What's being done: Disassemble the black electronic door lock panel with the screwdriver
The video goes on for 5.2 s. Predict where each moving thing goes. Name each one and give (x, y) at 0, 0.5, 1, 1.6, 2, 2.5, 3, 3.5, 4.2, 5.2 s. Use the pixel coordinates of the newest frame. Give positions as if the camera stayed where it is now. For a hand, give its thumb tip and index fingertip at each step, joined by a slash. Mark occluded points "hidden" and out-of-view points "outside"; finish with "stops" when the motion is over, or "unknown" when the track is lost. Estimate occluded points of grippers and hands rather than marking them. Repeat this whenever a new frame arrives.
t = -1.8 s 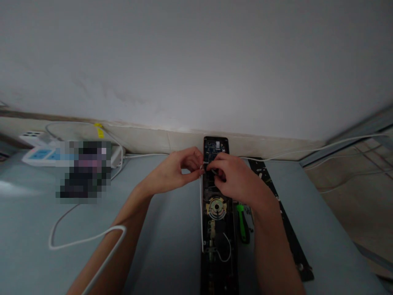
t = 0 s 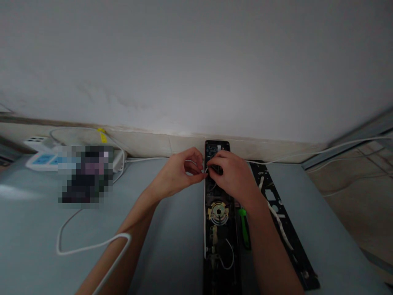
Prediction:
left hand: (207, 177)/(202, 166) (207, 176)/(199, 161) (208, 175)/(198, 159) (207, 170)/(197, 159) (208, 171)/(198, 159) (210, 181)/(204, 166) (212, 202)/(211, 171) (220, 226)/(203, 186) (225, 254)/(205, 205) (220, 221)/(207, 195)
right hand: (211, 168)/(206, 168) (212, 168)/(207, 169) (213, 167)/(208, 169) (211, 167)/(207, 170) (211, 168)/(207, 170) (215, 168)/(205, 169) (224, 203)/(214, 200) (230, 265)/(227, 263) (236, 264)/(232, 266) (238, 265)/(237, 272)

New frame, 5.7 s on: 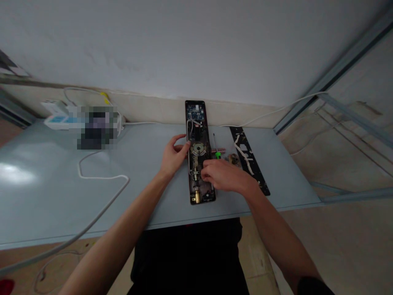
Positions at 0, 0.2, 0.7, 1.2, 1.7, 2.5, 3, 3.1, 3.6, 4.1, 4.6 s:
black electronic door lock panel: (199, 149) (199, 149) (199, 149) (199, 149) (198, 148) (197, 151) (195, 141) (195, 141) (196, 143) stops
left hand: (195, 142)/(188, 137) (197, 146)/(188, 135) (198, 152)/(188, 140) (195, 152)/(188, 141) (197, 130)/(201, 125) (197, 110)/(203, 112) (194, 113)/(200, 110) (194, 113)/(198, 110) (192, 112)/(197, 109) (197, 114)/(201, 110) (196, 114)/(200, 111)
right hand: (207, 177)/(207, 184) (207, 177)/(207, 183) (210, 180)/(209, 186) (208, 181)/(208, 187) (213, 142)/(212, 142) (207, 137)/(207, 135) (203, 122)/(206, 118) (202, 123)/(203, 119) (206, 127)/(203, 122) stops

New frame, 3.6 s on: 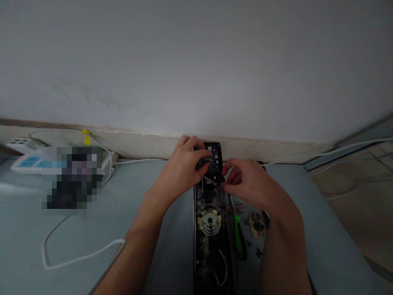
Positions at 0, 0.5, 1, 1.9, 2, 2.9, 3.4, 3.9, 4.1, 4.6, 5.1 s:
left hand: (206, 162)/(213, 157) (212, 161)/(218, 156) (211, 161)/(217, 158) (211, 161)/(217, 157) (212, 161)/(217, 156) (212, 162)/(217, 157) (212, 161)/(217, 156) (211, 161)/(217, 156) (212, 161)/(217, 156) (212, 161)/(219, 155) (215, 160)/(221, 157)
right hand: (226, 186)/(221, 179) (223, 182)/(221, 177) (222, 184)/(220, 179) (224, 182)/(222, 179) (224, 181)/(223, 179) (225, 180)/(224, 179) (225, 180)/(223, 177) (225, 182)/(220, 180) (226, 181)/(221, 179) (223, 173)/(222, 171) (225, 170)/(222, 165)

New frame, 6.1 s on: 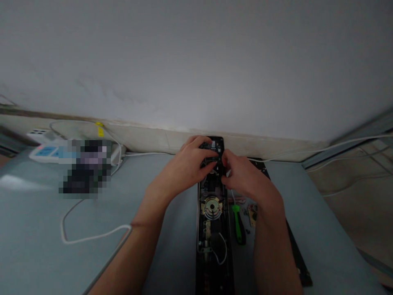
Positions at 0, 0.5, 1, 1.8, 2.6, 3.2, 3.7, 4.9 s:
thin white connector wire: hidden (202, 178) (202, 178) (202, 178) (202, 178) (202, 178) (202, 178) (203, 169)
left hand: (213, 162)/(220, 157) (207, 165)/(213, 157) (209, 166)/(215, 158) (211, 169)/(217, 161) (219, 200)/(226, 205) (221, 216)/(229, 224) (214, 211)/(220, 220) (203, 178)/(199, 173)
right hand: (226, 178)/(223, 167) (224, 177)/(222, 166) (224, 171)/(222, 162) (224, 180)/(220, 167) (235, 218)/(235, 205) (234, 255)/(233, 235) (232, 253)/(233, 236) (216, 175)/(212, 173)

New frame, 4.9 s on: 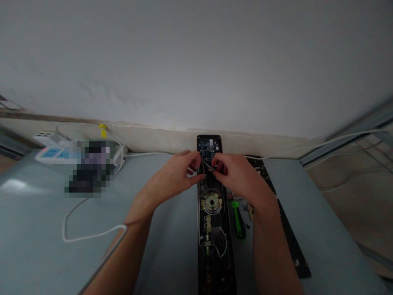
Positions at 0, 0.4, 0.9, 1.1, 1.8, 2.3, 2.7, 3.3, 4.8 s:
left hand: (203, 175)/(199, 170) (200, 174)/(200, 169) (198, 170)/(197, 162) (198, 168)/(195, 160) stops
right hand: (215, 172)/(211, 170) (218, 174)/(213, 169) (207, 157)/(200, 152) (205, 158)/(198, 155) (202, 157)/(201, 158) (206, 156)/(196, 153) (207, 157)/(197, 154) (210, 158)/(198, 156) (210, 158)/(197, 156)

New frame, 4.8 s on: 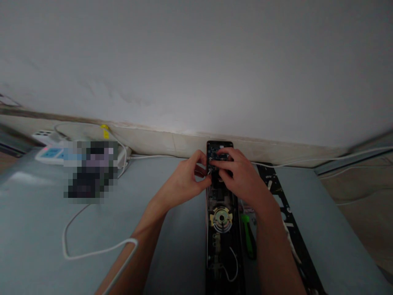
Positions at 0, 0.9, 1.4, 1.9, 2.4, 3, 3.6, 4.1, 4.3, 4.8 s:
right hand: (222, 167)/(207, 164) (222, 167)/(208, 164) (222, 167)/(208, 164) (221, 167)/(209, 163) (214, 165)/(208, 162) (215, 162)/(212, 160) stops

